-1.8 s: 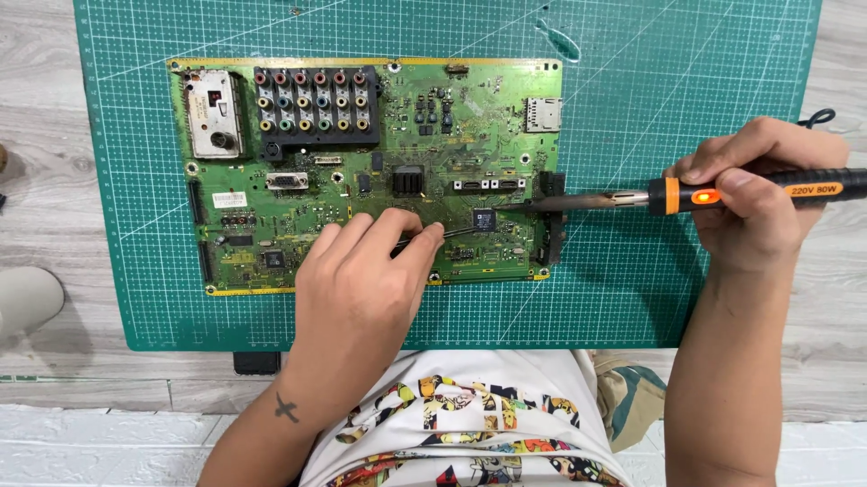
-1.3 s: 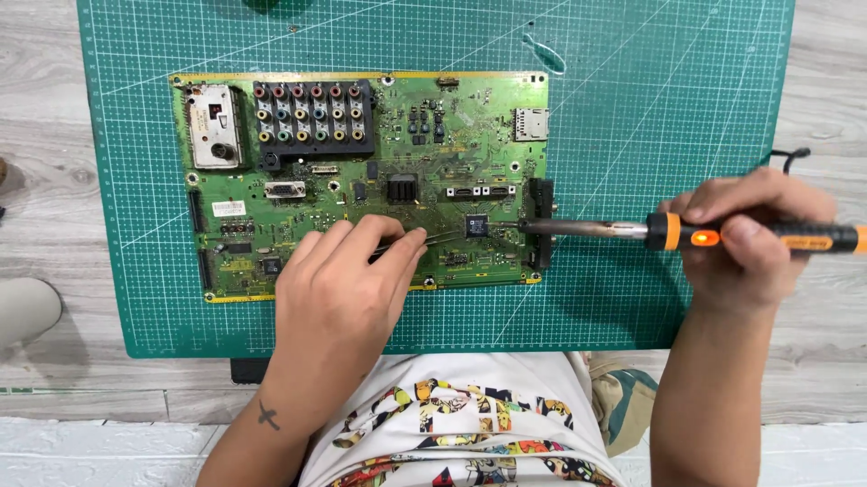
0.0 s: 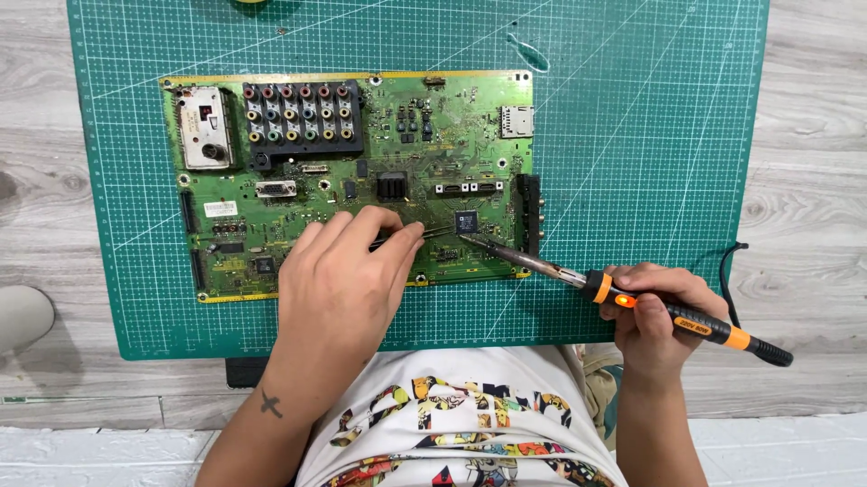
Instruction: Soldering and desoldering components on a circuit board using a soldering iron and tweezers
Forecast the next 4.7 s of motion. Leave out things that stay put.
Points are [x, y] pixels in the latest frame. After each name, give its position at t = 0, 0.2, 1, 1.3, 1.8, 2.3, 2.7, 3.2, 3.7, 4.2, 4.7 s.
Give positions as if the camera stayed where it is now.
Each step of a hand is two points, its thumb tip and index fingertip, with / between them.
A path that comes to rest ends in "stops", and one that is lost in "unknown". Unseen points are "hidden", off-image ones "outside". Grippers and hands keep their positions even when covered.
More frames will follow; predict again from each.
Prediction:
black and orange soldering iron: [614, 294] [614, 294] [617, 290] [618, 285] [631, 272] [626, 273] [621, 271] [620, 270] [622, 262] [625, 254] [626, 252]
right hand: [644, 295]/[626, 288] [647, 295]/[628, 285] [649, 294]/[628, 286] [651, 285]/[627, 281] [665, 269]/[649, 260] [656, 265]/[646, 266] [651, 261]/[641, 263] [646, 259]/[641, 264] [649, 251]/[645, 255] [650, 242]/[644, 243] [652, 239]/[646, 240]

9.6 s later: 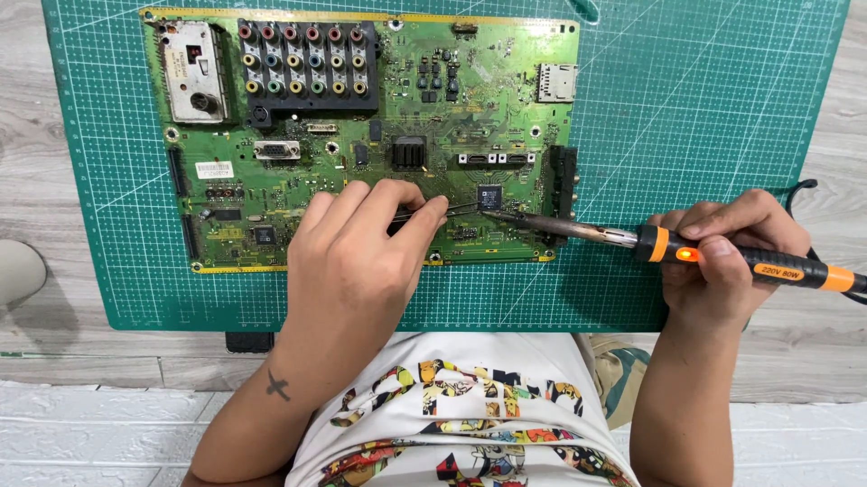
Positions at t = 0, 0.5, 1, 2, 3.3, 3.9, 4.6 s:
black and orange soldering iron: [673, 249] [680, 249] [687, 244] [737, 245] [758, 245] [785, 239] [866, 216]
metal tweezers: [415, 215] [414, 213] [414, 213] [410, 217] [424, 222] [151, 155] [222, 231]
green circuit board with AV sockets: [367, 143] [367, 143] [367, 143] [367, 143] [367, 143] [373, 162] [467, 199]
left hand: [432, 205]/[437, 204] [434, 202]/[434, 206] [435, 204]/[435, 206] [433, 219]/[436, 206] [447, 232]/[446, 214] [142, 170]/[137, 180] [245, 242]/[248, 261]
right hand: [707, 233]/[697, 239] [715, 232]/[705, 240] [722, 231]/[715, 236] [776, 235]/[756, 235] [801, 236]/[780, 239] [824, 234]/[808, 240] outside

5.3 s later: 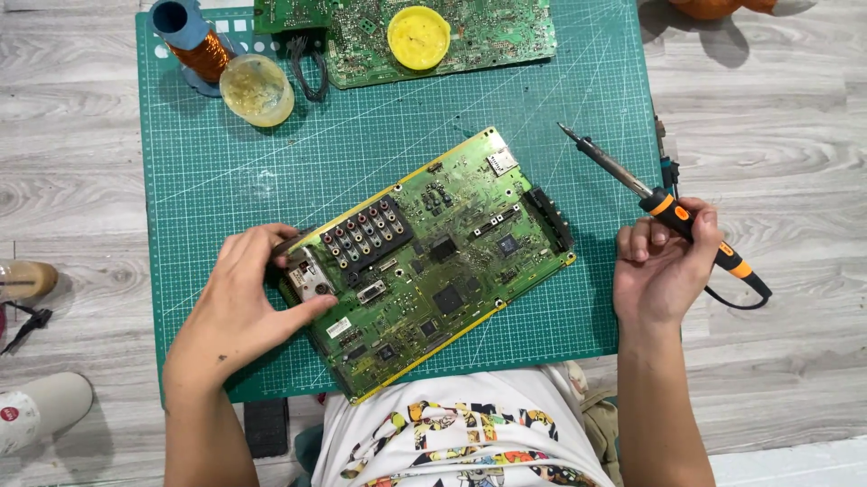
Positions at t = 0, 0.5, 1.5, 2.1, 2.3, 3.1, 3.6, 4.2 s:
black and orange soldering iron: [672, 212] [668, 215] [640, 213] [615, 175] [591, 170] [594, 231] [577, 235] [574, 235]
metal tweezers: [280, 243] [262, 242] [253, 307] [269, 314] [306, 312] [364, 278] [387, 260] [393, 262]
green circuit board with AV sockets: [423, 262] [408, 255] [378, 247] [372, 241] [386, 234] [388, 214] stops
left hand: [326, 298]/[295, 238] [311, 290]/[279, 237] [309, 333]/[253, 338] [324, 335]/[270, 347] [364, 342]/[301, 343] [368, 282]/[363, 261] [405, 262]/[396, 256] [405, 263]/[398, 259]
right hand: [705, 215]/[684, 213] [704, 216]/[680, 215] [672, 210]/[657, 211] [645, 168]/[629, 163] [617, 162]/[603, 149] [616, 205]/[603, 220] [595, 207]/[582, 219] [593, 209]/[580, 218]

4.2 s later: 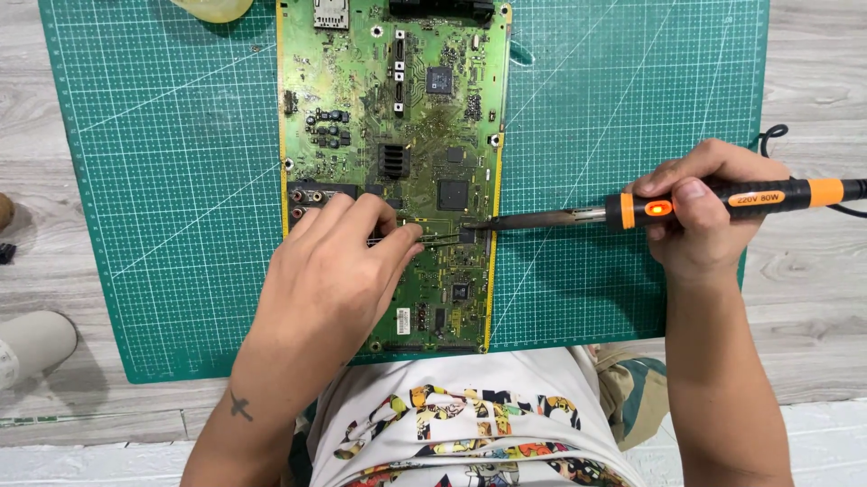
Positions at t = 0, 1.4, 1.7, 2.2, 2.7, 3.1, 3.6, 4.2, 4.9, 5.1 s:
left hand: [413, 242]/[404, 237] [398, 247]/[396, 247] [401, 245]/[399, 235] [397, 245]/[399, 233] stops

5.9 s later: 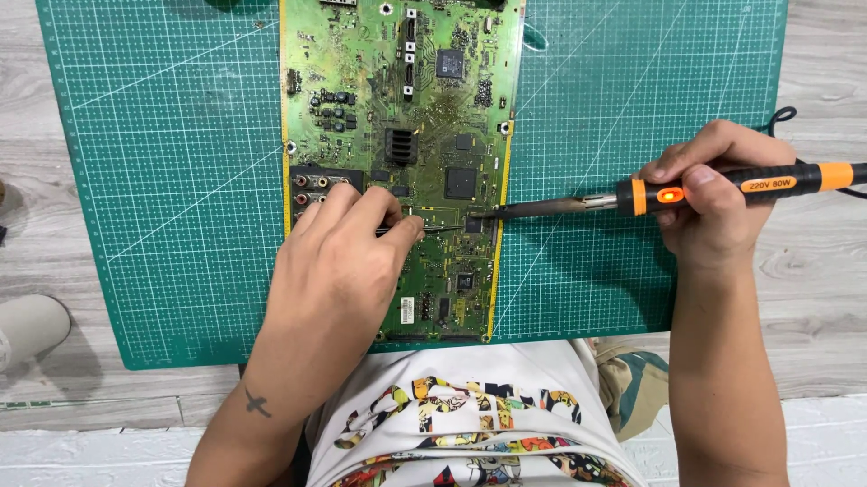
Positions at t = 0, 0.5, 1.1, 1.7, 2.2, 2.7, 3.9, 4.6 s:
black and orange soldering iron: [653, 196] [654, 200] [655, 204] [746, 156] [753, 155] [749, 154] [761, 160] [738, 162]
metal tweezers: [398, 230] [398, 230] [399, 231] hidden hidden hidden hidden [419, 196]
left hand: [401, 233]/[403, 230] [402, 230]/[402, 233] [400, 231]/[403, 232] outside outside outside unknown
right hand: [687, 168]/[664, 175] [686, 169]/[665, 182] [693, 168]/[667, 180] [799, 129]/[755, 144] [806, 126]/[761, 145] [803, 126]/[758, 145] [816, 135]/[770, 153] [786, 134]/[744, 155]

